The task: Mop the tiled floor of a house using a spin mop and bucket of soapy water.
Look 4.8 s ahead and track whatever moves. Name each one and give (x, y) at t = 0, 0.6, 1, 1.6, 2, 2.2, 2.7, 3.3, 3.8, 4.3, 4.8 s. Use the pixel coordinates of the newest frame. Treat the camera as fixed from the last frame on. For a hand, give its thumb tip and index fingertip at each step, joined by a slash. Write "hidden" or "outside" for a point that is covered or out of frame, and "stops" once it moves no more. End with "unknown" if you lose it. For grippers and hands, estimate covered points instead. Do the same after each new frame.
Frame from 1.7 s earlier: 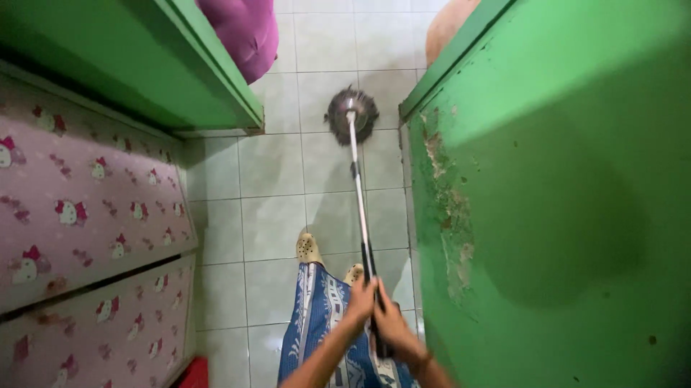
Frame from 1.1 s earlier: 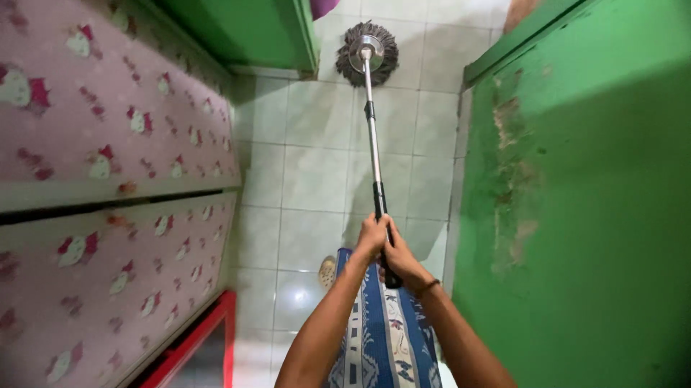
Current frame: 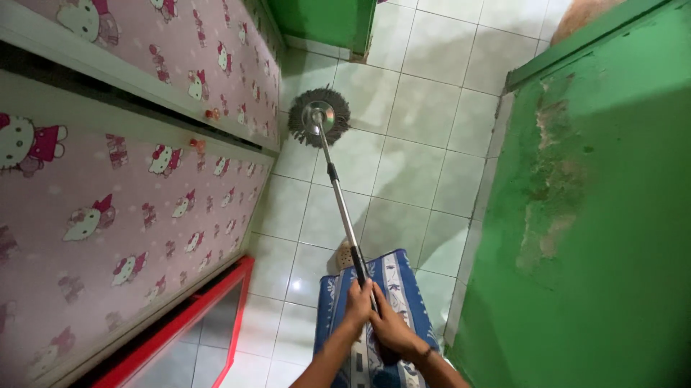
spin mop with metal handle: (333, 172) (387, 179) (424, 169) (457, 190) (467, 175) (467, 191) (465, 195) (463, 234) (470, 225) (451, 245) (398, 229)
left hand: (368, 277)/(370, 282) (411, 282)/(403, 282) (436, 267)/(424, 263) (467, 304)/(459, 295) (469, 273)/(462, 269) (471, 296)/(463, 291) (461, 298)/(453, 296) (427, 347)/(425, 334) (428, 316)/(422, 309) (409, 336)/(407, 331) (370, 331)/(368, 326)
right hand: (364, 297)/(369, 265) (413, 324)/(415, 300) (437, 303)/(442, 279) (465, 326)/(468, 306) (467, 293)/(468, 275) (471, 317)/(471, 297) (461, 324)/(465, 302) (417, 368)/(427, 349) (427, 343)/(433, 324) (404, 364)/(412, 346) (357, 358)/(373, 338)

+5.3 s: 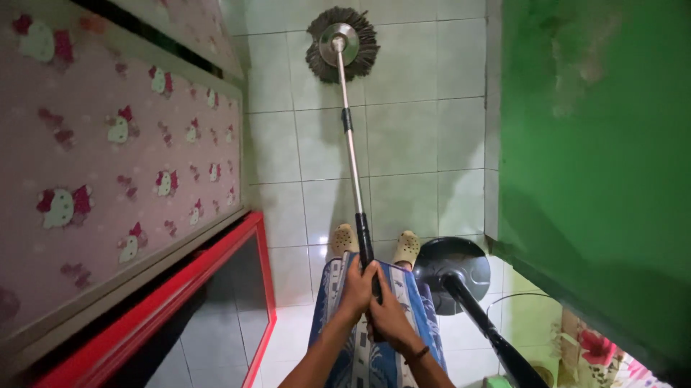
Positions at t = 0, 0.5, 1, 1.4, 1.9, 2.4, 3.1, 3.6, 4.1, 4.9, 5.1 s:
spin mop with metal handle: (347, 120) (325, 107) (330, 145) (314, 143) (348, 179) (381, 188) (475, 153) (474, 167) (379, 174) (330, 218) (351, 260)
left hand: (373, 262)/(372, 258) (377, 224)/(375, 227) (397, 247)/(397, 249) (374, 240)/(374, 243) (396, 301)/(382, 292) (430, 305)/(414, 299) (477, 261)/(456, 253) (463, 269)/(453, 266) (417, 287)/(409, 285) (395, 285)/(395, 286) (430, 338)/(427, 334)
right hand: (367, 294)/(377, 266) (378, 261)/(378, 230) (402, 282)/(397, 254) (374, 277)/(371, 256) (392, 339)/(396, 313) (431, 346)/(432, 318) (477, 300)/(480, 277) (460, 311)/(467, 286) (421, 327)/(423, 296) (404, 346)/(400, 309) outside/(437, 359)

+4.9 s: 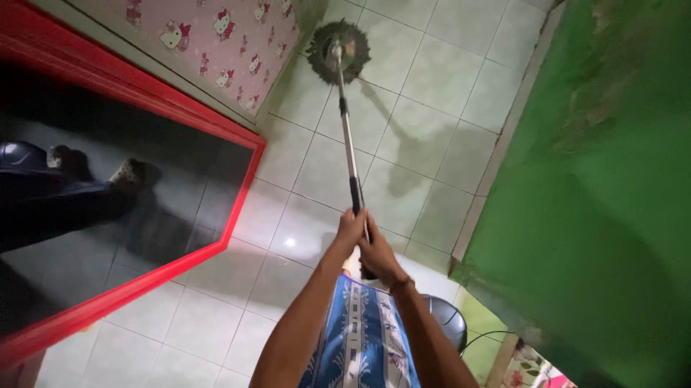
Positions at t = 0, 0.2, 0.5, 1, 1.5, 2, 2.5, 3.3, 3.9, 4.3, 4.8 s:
spin mop with metal handle: (343, 107) (340, 160) (336, 172) (331, 199) (313, 209) (355, 226) (414, 196) (489, 216) (480, 272) (472, 273) (439, 270)
left hand: (366, 208)/(364, 215) (375, 271)/(373, 273) (370, 270)/(375, 272) (371, 296)/(373, 296) (361, 291)/(364, 293) (396, 322)/(395, 323) (435, 296)/(421, 281) (461, 317)/(458, 304) (453, 376)/(448, 366) (445, 371)/(444, 370) (418, 353)/(418, 363)
right hand: (357, 237)/(366, 212) (370, 307)/(377, 276) (374, 297)/(375, 276) (376, 336)/(374, 313) (362, 338)/(359, 313) (406, 366)/(401, 341) (441, 326)/(438, 306) (474, 334)/(471, 316) outside/(454, 373) (447, 387)/(442, 374) (417, 376)/(410, 367)

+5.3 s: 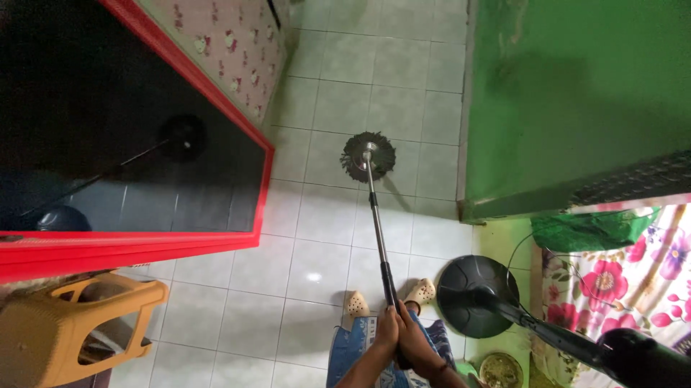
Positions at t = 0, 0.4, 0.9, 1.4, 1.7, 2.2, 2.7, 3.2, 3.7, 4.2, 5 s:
spin mop with metal handle: (374, 199) (335, 176) (301, 211) (315, 215) (331, 236) (347, 224) (358, 223) (397, 251) (427, 226) (421, 290) (398, 318)
left hand: (391, 300)/(400, 309) (360, 254)/(369, 267) (348, 296)/(356, 310) (368, 299)/(372, 312) (384, 318)/(392, 332) (394, 302)/(392, 313) (393, 319)/(389, 316) (413, 380)/(399, 356) (425, 320)/(420, 317) outside outside
right hand: (394, 312)/(394, 298) (360, 265)/(359, 253) (346, 315)/(344, 302) (370, 319)/(362, 308) (385, 342)/(378, 326) (402, 335)/(392, 321) (393, 332)/(388, 320) (413, 379)/(406, 365) (426, 326)/(424, 312) outside outside

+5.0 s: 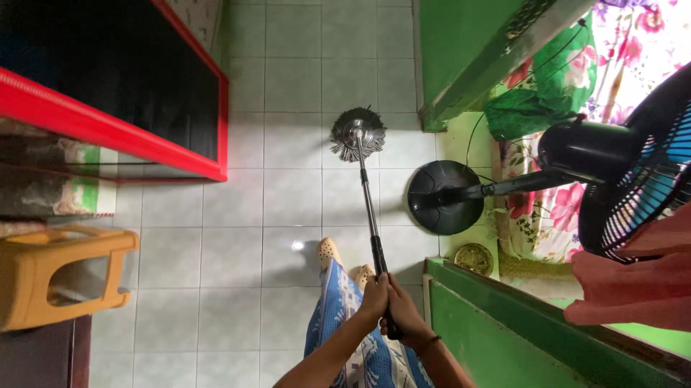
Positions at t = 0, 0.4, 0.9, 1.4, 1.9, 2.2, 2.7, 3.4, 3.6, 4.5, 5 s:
spin mop with metal handle: (364, 176) (340, 144) (268, 189) (237, 188) (230, 190) (260, 196) (307, 218) (364, 234) (369, 203) (412, 195) (382, 255)
left hand: (383, 269)/(385, 277) (361, 224)/(367, 233) (311, 278)/(317, 283) (290, 264)/(299, 273) (280, 266)/(289, 273) (310, 279)/(314, 285) (350, 303)/(352, 308) (399, 337)/(389, 329) (395, 295)/(382, 285) (409, 288)/(397, 274) (388, 372)/(374, 354)
right hand: (387, 280)/(381, 271) (365, 236)/(361, 230) (313, 290)/(313, 278) (281, 282)/(279, 270) (279, 285)/(278, 274) (311, 298)/(307, 287) (356, 324)/(351, 312) (405, 361)/(396, 347) (400, 310)/(395, 299) (413, 299)/(406, 289) outside/(385, 375)

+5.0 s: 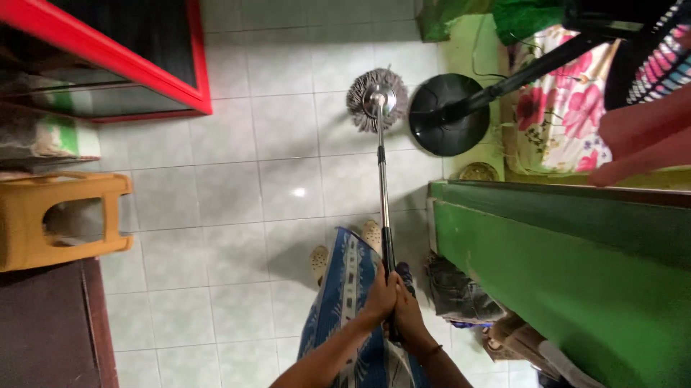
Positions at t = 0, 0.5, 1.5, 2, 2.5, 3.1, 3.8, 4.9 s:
spin mop with metal handle: (381, 155) (309, 139) (253, 208) (243, 208) (222, 258) (188, 295) (172, 291) (336, 283)
left hand: (394, 269)/(379, 258) (336, 235)/(339, 239) (318, 286)/(321, 281) (314, 267)/(321, 266) (301, 325)/(309, 322) (270, 357)/(279, 351) (269, 339)/(274, 334) (383, 381)/(378, 371)
right hand: (397, 281)/(391, 272) (333, 251)/(327, 245) (311, 315)/(307, 298) (311, 292)/(304, 280) (302, 351)/(296, 330) outside/(267, 368) (255, 380)/(252, 365) outside

